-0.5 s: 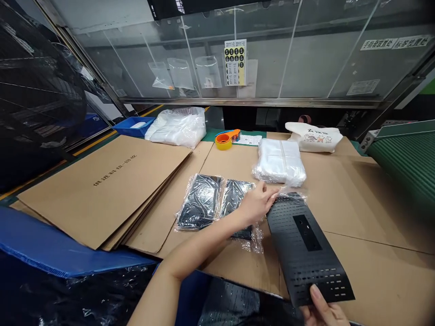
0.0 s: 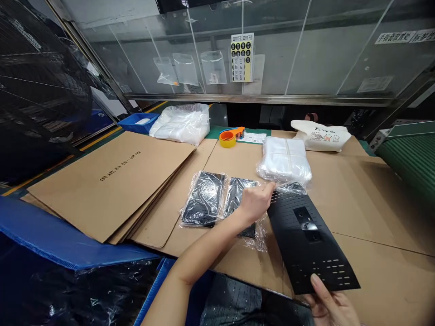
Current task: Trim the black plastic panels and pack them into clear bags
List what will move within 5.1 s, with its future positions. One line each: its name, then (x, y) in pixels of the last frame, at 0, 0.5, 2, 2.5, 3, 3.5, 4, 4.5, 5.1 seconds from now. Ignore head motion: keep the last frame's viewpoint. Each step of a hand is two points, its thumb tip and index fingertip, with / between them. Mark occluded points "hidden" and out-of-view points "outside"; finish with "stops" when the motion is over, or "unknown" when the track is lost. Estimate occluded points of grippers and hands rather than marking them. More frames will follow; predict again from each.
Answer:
black perforated plastic panel: (310, 237) (317, 239) (330, 218) (283, 212) (275, 204) (269, 211) (309, 206) (241, 205) (244, 208)
clear plastic bag: (289, 190) (299, 201) (329, 218) (289, 222) (283, 212) (276, 219) (319, 212) (243, 210) (245, 211)
left hand: (272, 189)/(274, 189) (297, 220)/(299, 211) (320, 280)/(318, 281) (275, 282)/(271, 258) (281, 274)/(277, 292) (283, 278)/(280, 286) (262, 238)/(252, 208) (230, 199)/(228, 189) (231, 209)/(230, 193)
right hand: (310, 275)/(312, 278) (310, 270)/(309, 269) (321, 262)/(318, 266) (293, 253)/(288, 238) (300, 245)/(284, 224) (290, 250)/(282, 228) (298, 248)/(291, 230) (291, 250)/(284, 245) (255, 215)/(255, 201)

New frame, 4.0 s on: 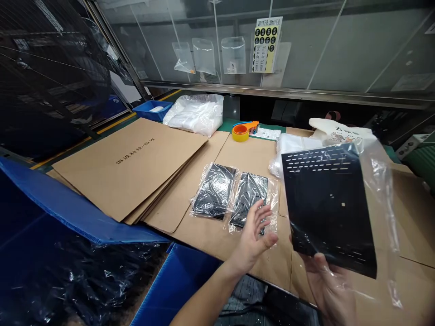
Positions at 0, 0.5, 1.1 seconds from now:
black perforated plastic panel: (328, 208) (251, 200) (254, 203)
clear plastic bag: (338, 216) (253, 205) (255, 206)
left hand: (279, 235)/(266, 204) (241, 192)/(239, 183) (241, 202)/(240, 187)
right hand: (312, 249)/(304, 230) (302, 250)/(293, 244) (266, 211)/(266, 198)

